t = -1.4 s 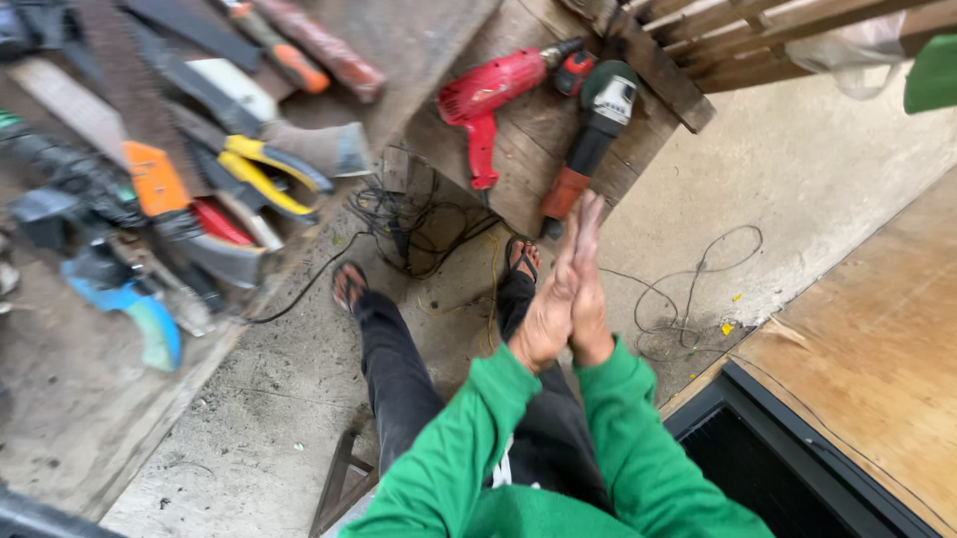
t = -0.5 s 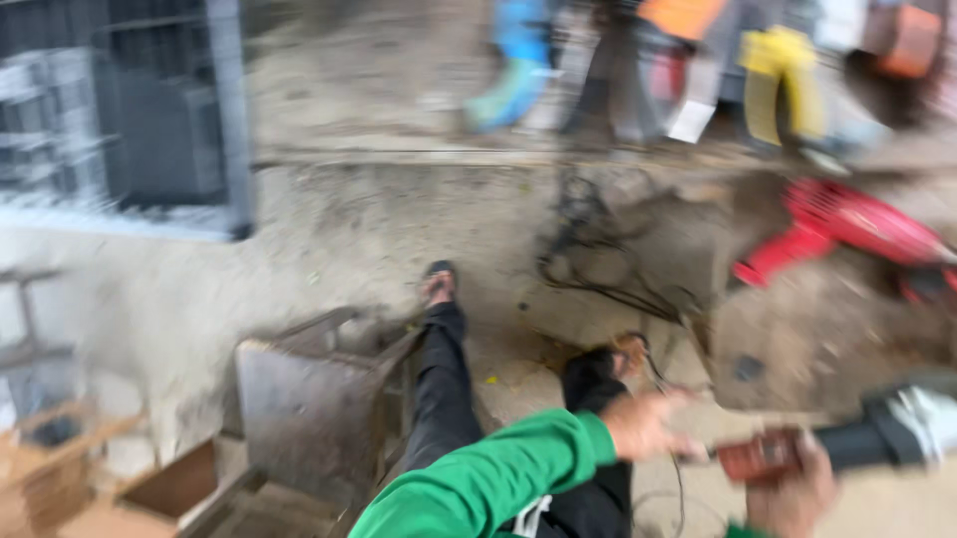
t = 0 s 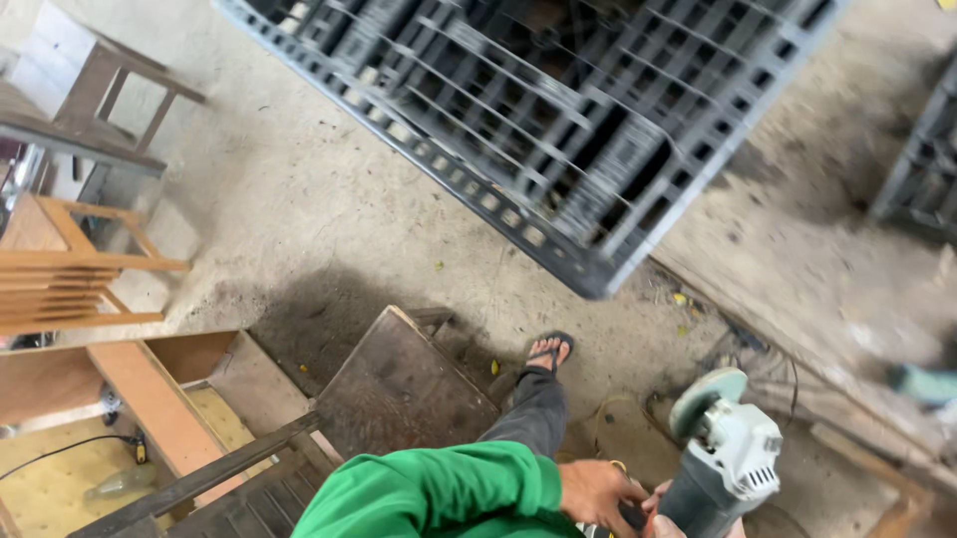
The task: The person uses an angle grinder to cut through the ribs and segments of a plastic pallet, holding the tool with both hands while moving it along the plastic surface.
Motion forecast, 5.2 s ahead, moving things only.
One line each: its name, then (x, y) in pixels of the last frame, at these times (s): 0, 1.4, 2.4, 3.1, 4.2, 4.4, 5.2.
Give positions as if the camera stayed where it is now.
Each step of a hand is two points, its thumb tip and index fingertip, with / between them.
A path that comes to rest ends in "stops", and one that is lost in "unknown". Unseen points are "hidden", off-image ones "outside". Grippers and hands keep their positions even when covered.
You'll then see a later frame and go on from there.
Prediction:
angle grinder with red and grey body: (709, 486) outside outside (212, 54) outside outside outside
dark grey plastic pallet: (553, 97) outside outside outside (488, 36) stops
left hand: outside/(649, 521) (280, 57)/(303, 69) (292, 67)/(329, 83) (337, 92)/(370, 118) (248, 99)/(256, 69) (223, 52)/(229, 31) (244, 40)/(280, 73)
right hand: (651, 521)/(666, 491) (238, 29)/(269, 31) (205, 83)/(253, 64) (242, 133)/(291, 124) (281, 38)/(295, 43) (268, 45)/(293, 51) (254, 51)/(277, 53)

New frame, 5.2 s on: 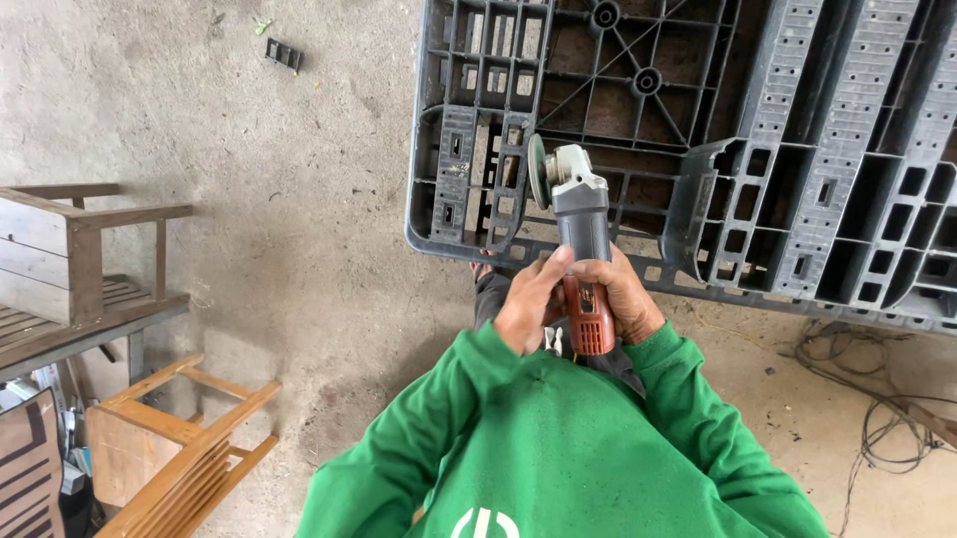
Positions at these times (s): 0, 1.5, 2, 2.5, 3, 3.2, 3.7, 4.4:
left hand: (562, 251)/(576, 266) (611, 248)/(605, 244) (609, 240)/(609, 246) (604, 240)/(599, 253) (608, 244)/(602, 240) (607, 238)/(602, 242) (608, 248)/(600, 238) (598, 246)/(595, 246)
right hand: (580, 264)/(572, 243) (589, 275)/(574, 259) (590, 268)/(573, 257) (587, 263)/(572, 254) (590, 277)/(574, 255) (584, 267)/(570, 254) (588, 283)/(574, 260) (581, 275)/(569, 260)

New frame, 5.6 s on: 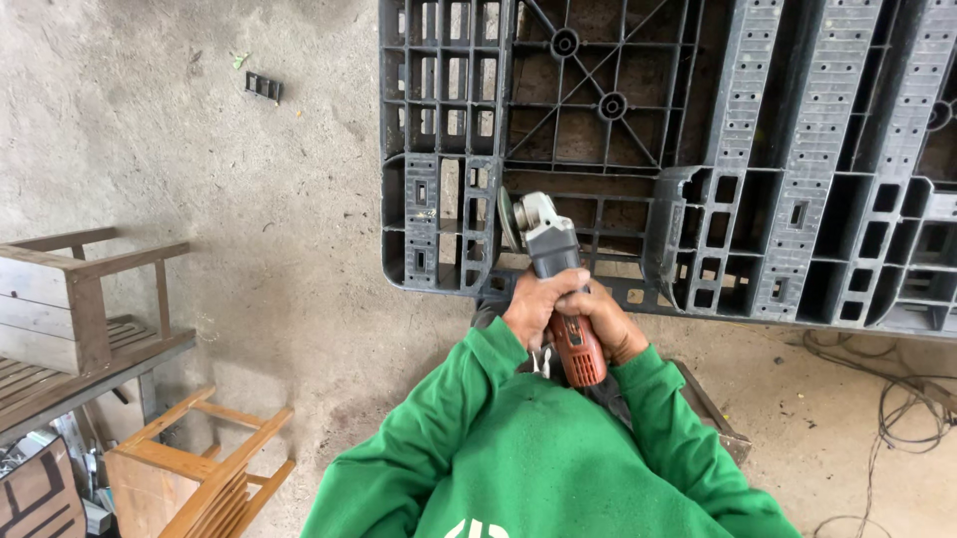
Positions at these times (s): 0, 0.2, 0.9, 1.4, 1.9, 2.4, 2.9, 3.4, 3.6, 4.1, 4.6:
angle grinder with red and grey body: (559, 281) (559, 260) (558, 266) (555, 269) (555, 287) (575, 286) (566, 295) stops
left hand: (578, 273)/(578, 275) (576, 257)/(574, 261) (575, 264)/(572, 262) (572, 265)/(572, 264) (573, 281)/(573, 279) (596, 283)/(594, 280) (587, 288)/(581, 284) stops
right hand: (563, 300)/(550, 288) (560, 286)/(544, 281) (559, 292)/(547, 281) (556, 294)/(545, 278) (559, 312)/(546, 294) (571, 323)/(563, 292) (566, 326)/(556, 299) stops

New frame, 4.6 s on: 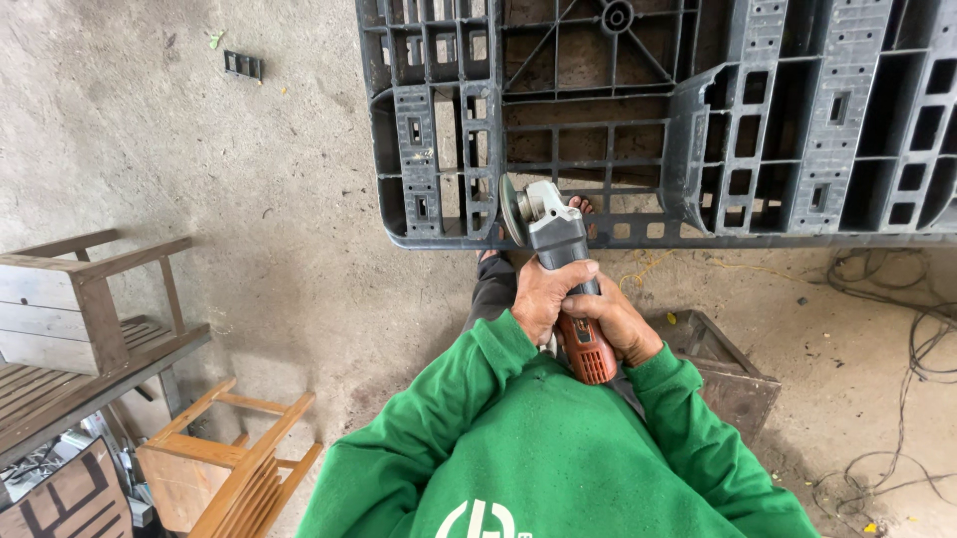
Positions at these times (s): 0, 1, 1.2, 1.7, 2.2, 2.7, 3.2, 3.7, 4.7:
angle grinder with red and grey body: (567, 272) (567, 257) (568, 260) (573, 264) (578, 263) (581, 268) (583, 271) (585, 276) (615, 212)
left hand: (587, 267)/(582, 259) (589, 250)/(580, 230) (589, 255)/(581, 241) (592, 262)/(585, 241) (601, 263)/(594, 246) (606, 271)/(596, 251) (610, 277)/(595, 236) (610, 280)/(599, 241) (639, 205)/(630, 204)
right hand: (570, 303)/(561, 279) (570, 290)/(559, 273) (572, 292)/(561, 274) (574, 296)/(563, 281) (579, 297)/(569, 278) (578, 302)/(564, 283) (578, 306)/(566, 286) (576, 306)/(568, 288) (620, 244)/(602, 225)

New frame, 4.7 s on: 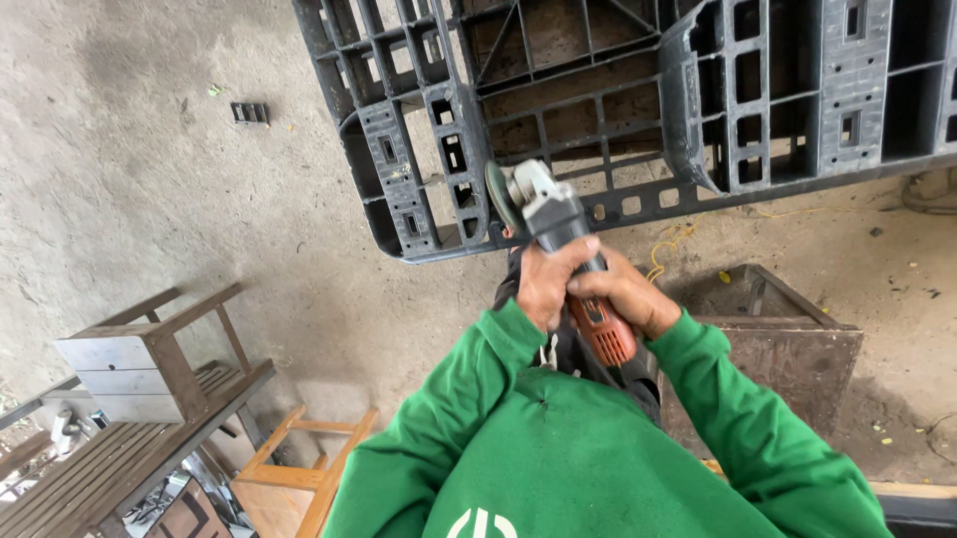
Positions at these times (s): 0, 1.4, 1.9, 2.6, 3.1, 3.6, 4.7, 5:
angle grinder with red and grey body: (570, 251) (569, 231) (566, 220) (566, 233) (561, 209) (557, 185) (535, 158) (544, 213)
left hand: (587, 245)/(584, 240) (588, 214)/(585, 210) (582, 212)/(582, 205) (584, 219)/(579, 201) (580, 201)/(583, 196) (580, 174)/(579, 178) (550, 146)/(554, 152) (556, 201)/(560, 194)
right hand: (579, 283)/(564, 262) (585, 261)/(573, 249) (576, 253)/(561, 232) (578, 268)/(565, 239) (574, 247)/(559, 232) (571, 223)/(564, 205) (543, 198)/(536, 175) (555, 247)/(547, 214)

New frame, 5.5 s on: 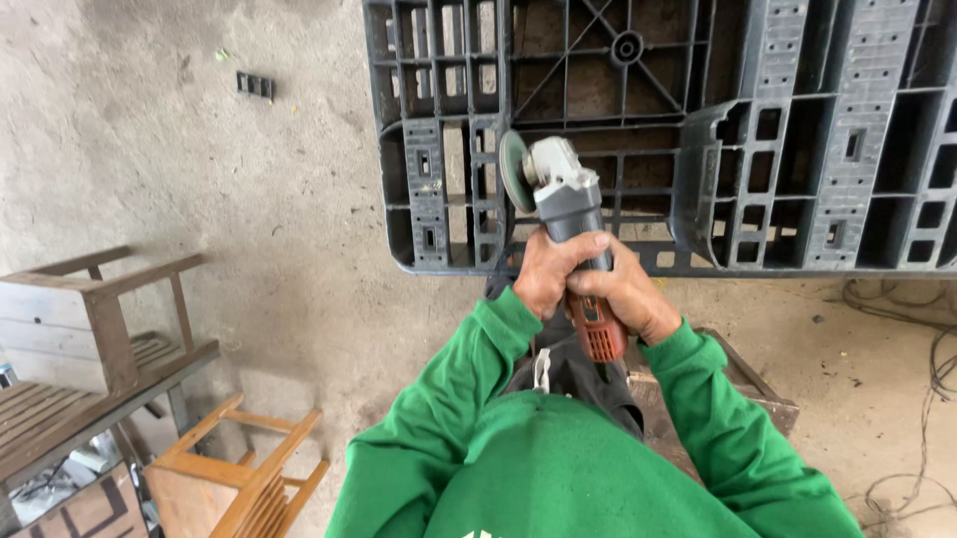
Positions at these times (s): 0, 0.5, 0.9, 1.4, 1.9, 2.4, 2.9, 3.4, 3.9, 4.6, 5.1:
angle grinder with red and grey body: (577, 239) (581, 216) (575, 225) (571, 254) (576, 226) (580, 249) (570, 284) (571, 330) (579, 263) (574, 288) (557, 255)
left hand: (597, 240)/(596, 237) (601, 220)/(600, 220) (599, 224)/(596, 220) (588, 251)/(589, 245) (597, 221)/(594, 226) (600, 249)/(599, 245) (588, 280)/(585, 269) (589, 325)/(585, 309) (602, 261)/(600, 263) (595, 311)/(600, 292) (578, 242)/(577, 243)
right hand: (580, 281)/(571, 253) (586, 264)/(582, 237) (577, 263)/(566, 236) (573, 287)/(565, 265) (578, 258)/(569, 240) (582, 292)/(575, 263) (571, 318)/(564, 295) (572, 364)/(561, 334) (583, 300)/(579, 280) (584, 319)/(571, 302) (561, 283)/(549, 277)

